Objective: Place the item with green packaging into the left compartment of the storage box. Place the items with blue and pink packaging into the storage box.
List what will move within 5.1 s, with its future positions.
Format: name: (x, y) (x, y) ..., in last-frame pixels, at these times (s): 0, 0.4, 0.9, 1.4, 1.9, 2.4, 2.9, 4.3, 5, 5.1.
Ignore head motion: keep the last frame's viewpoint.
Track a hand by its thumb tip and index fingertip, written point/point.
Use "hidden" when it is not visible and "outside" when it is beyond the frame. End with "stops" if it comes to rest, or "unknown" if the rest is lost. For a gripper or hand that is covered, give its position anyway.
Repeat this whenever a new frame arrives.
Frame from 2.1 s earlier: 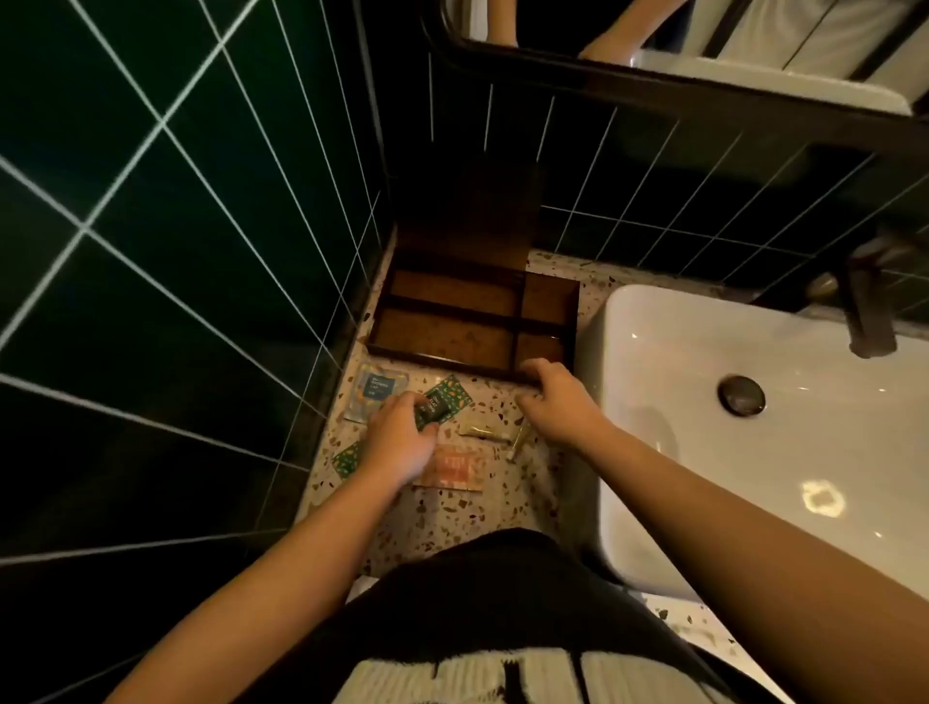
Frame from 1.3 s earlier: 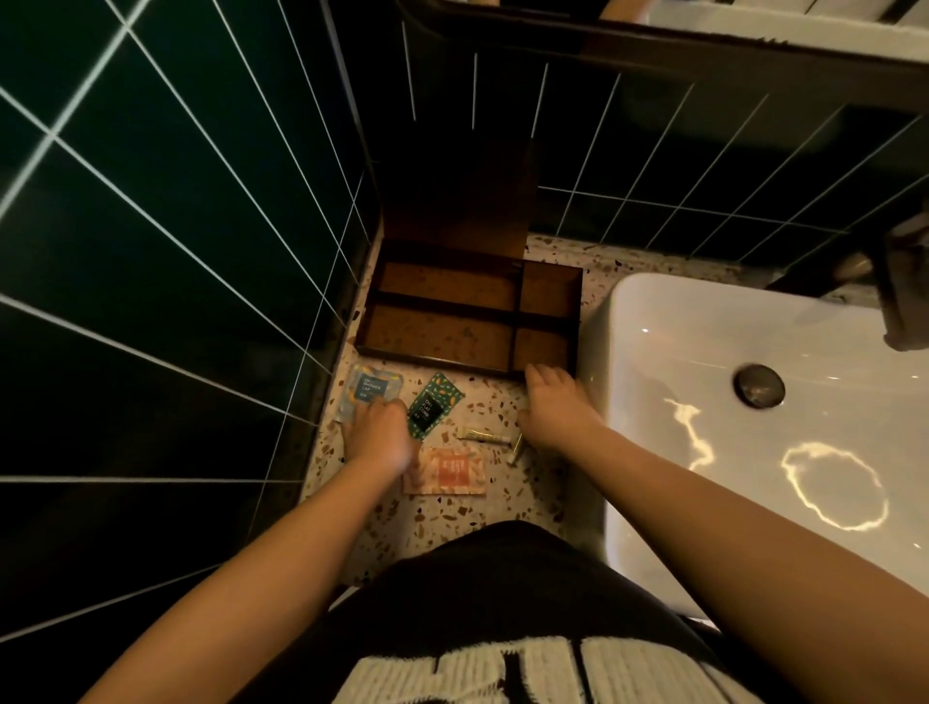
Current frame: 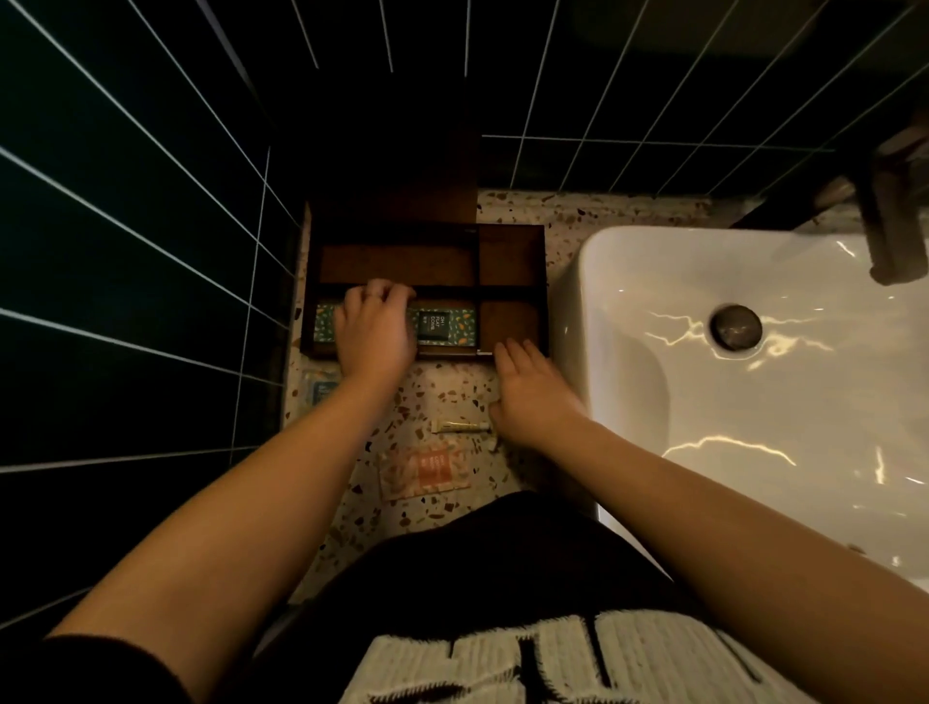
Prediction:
small blue square packet: (325, 393) (325, 393) (330, 396) (335, 398) (346, 393) (362, 396) (377, 402) (346, 311) stops
pink packet: (425, 469) (425, 469) (425, 469) (415, 472) (416, 460) (435, 432) (451, 422) (386, 325) (393, 332) (393, 333)
left hand: (402, 325)/(406, 294) (425, 347)/(416, 332) (373, 353)/(367, 340) (355, 413)/(332, 380) (354, 416)/(333, 370) (370, 414)/(347, 381) (362, 421)/(367, 407) (344, 327)/(345, 299) (353, 331)/(359, 302) (356, 328)/(359, 304)
right hand: (494, 399)/(499, 339) (494, 399)/(499, 340) (490, 395)/(489, 338) (439, 487)/(409, 439) (431, 458)/(429, 449) (447, 436)/(454, 429) (464, 422)/(468, 411) (416, 330)/(399, 294) (403, 348)/(400, 342) (405, 341)/(400, 333)

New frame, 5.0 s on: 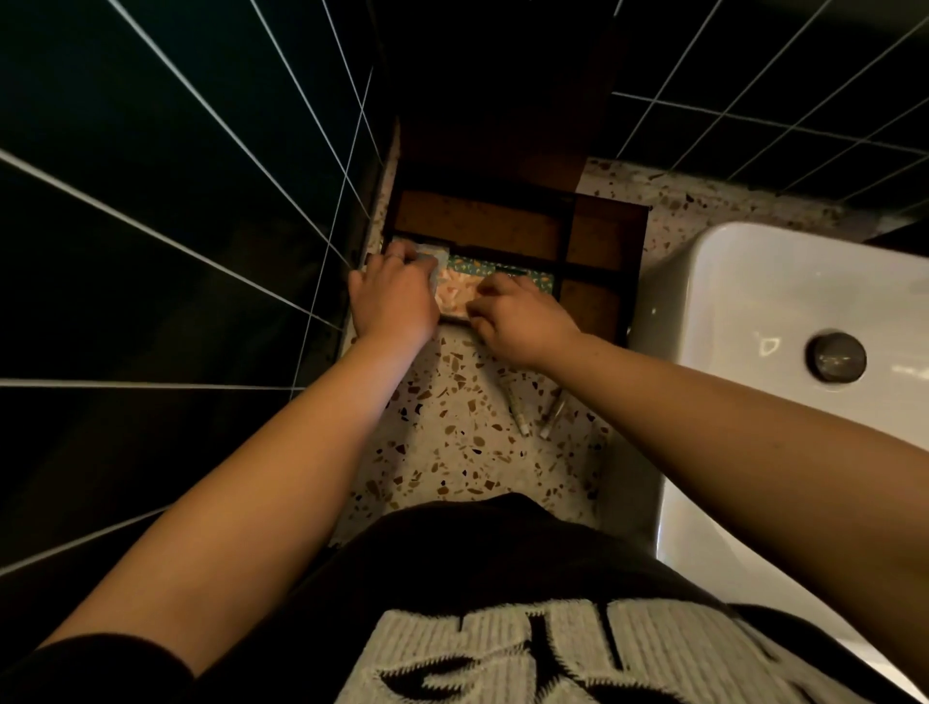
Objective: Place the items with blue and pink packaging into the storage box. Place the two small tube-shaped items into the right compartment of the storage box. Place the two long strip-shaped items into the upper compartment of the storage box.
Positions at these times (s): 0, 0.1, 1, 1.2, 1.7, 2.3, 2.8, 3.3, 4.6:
small cream tube: (517, 408) (517, 408) (517, 430) (504, 424) (507, 362) (522, 265) (531, 299) (534, 302) hidden
small cream tube: (555, 412) (555, 412) (541, 430) (540, 423) (566, 351) (554, 282) (542, 298) stops
left hand: (423, 288)/(433, 257) (427, 284)/(434, 259) (499, 416)/(507, 402) (484, 408)/(487, 397) (493, 353)/(497, 347) (523, 255)/(523, 258) (521, 273)/(525, 269) (517, 283)/(520, 271) outside
right hand: (474, 315)/(469, 307) (479, 309)/(471, 298) (555, 427)/(554, 410) (555, 423)/(555, 417) (574, 329)/(564, 324) (558, 250)/(553, 244) (560, 271)/(552, 265) (584, 285)/(576, 269) outside

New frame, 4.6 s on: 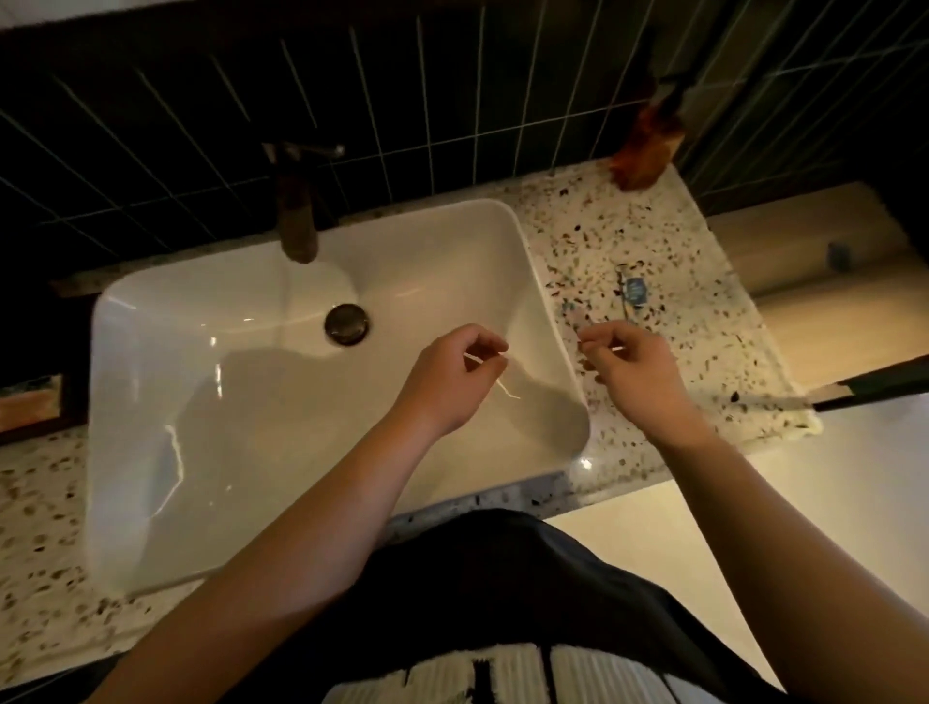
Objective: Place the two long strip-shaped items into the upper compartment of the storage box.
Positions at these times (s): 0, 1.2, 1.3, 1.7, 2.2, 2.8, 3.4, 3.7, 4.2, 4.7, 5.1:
long patterned packet with navy label: (576, 331) (601, 336) (608, 328) (533, 295) (114, 361) outside outside outside outside stops
long patterned packet with blue label: (634, 315) (657, 331) (667, 325) (599, 278) (267, 323) (6, 344) (0, 342) (9, 347) outside (30, 363) (34, 363)
left hand: (502, 354)/(508, 348) (599, 340)/(579, 342) (608, 327)/(584, 325) (516, 290)/(518, 308) (193, 356)/(201, 384) outside outside outside/(11, 345) outside outside outside
right hand: (591, 343)/(579, 336) (656, 341)/(660, 339) (661, 337)/(662, 336) (592, 288)/(592, 296) (269, 326)/(273, 336) outside/(11, 351) outside outside outside outside/(14, 340) (13, 348)/(8, 345)

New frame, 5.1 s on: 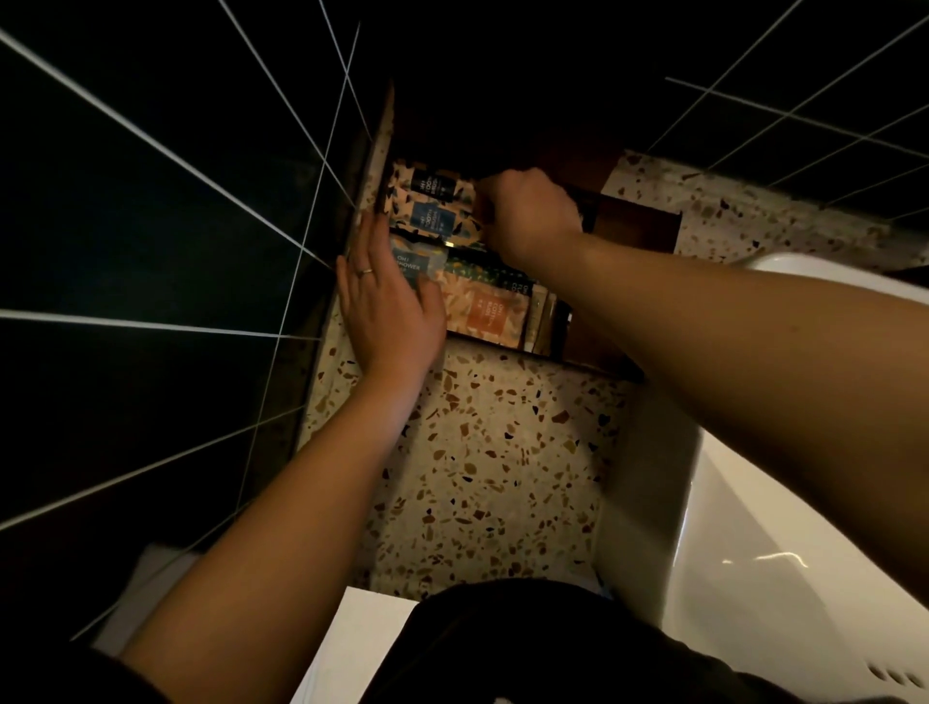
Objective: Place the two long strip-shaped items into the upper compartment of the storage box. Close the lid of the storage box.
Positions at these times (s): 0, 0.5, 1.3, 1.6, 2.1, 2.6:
dark wooden storage box lid: (517, 96) (517, 96) (525, 96) (524, 93) (489, 213) (480, 261)
left hand: (420, 276)/(376, 218) (421, 252)/(376, 203) (443, 70)/(391, 24) (404, 56)/(397, 39) (299, 172)/(358, 162) (416, 285)/(373, 232)
right hand: (503, 220)/(489, 207) (495, 219)/(493, 186) (618, 139)/(656, 76) (645, 143)/(661, 96) (636, 243)/(618, 242) (569, 347)/(567, 346)

